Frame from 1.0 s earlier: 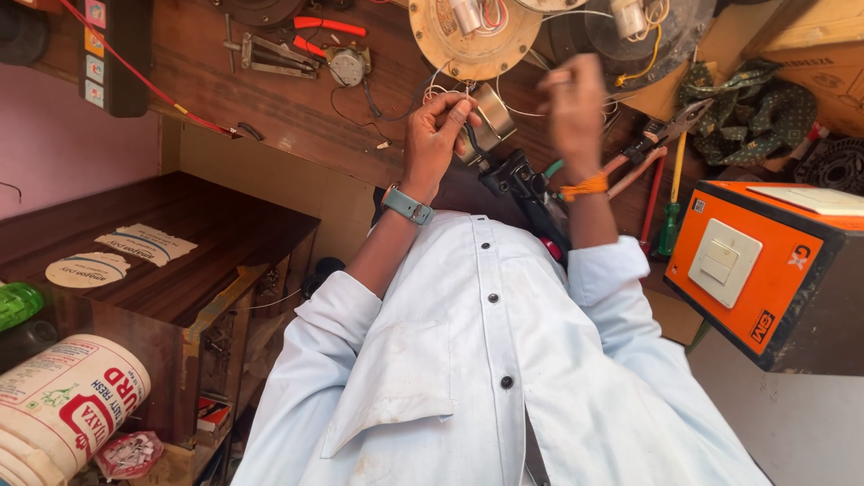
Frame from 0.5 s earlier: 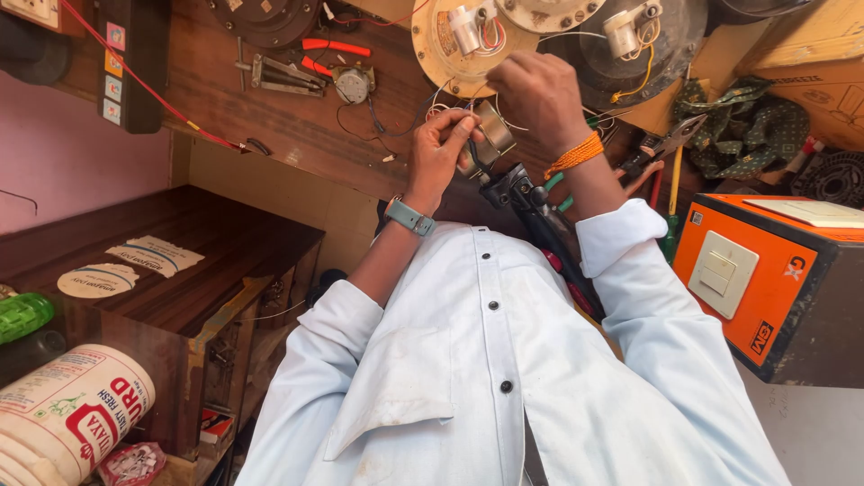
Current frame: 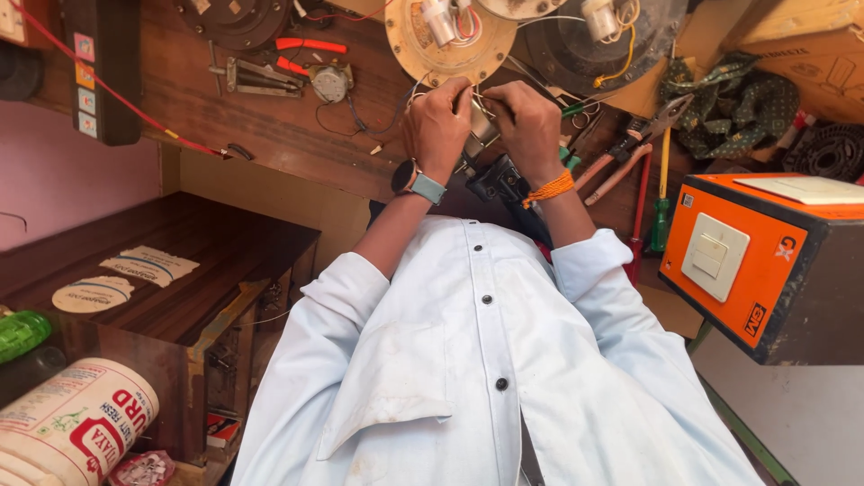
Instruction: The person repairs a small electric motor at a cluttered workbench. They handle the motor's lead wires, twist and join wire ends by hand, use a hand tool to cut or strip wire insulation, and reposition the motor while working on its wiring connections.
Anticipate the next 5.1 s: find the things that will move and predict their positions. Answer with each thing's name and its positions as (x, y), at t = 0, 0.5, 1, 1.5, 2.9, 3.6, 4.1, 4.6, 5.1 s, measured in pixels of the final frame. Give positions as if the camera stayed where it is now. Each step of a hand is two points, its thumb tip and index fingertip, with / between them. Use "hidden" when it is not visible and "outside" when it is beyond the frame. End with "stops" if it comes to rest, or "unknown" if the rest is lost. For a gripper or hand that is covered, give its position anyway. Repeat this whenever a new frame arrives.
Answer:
left hand: (470, 87)/(468, 84) (475, 95)/(472, 90) (480, 100)/(476, 95) (480, 103)/(482, 90) stops
right hand: (489, 102)/(491, 94) (484, 98)/(488, 94) (491, 97)/(494, 97) (496, 104)/(496, 87) (502, 83)/(501, 81) (506, 84)/(500, 81) (496, 87)/(497, 98) (493, 105)/(493, 93) (495, 105)/(494, 90)

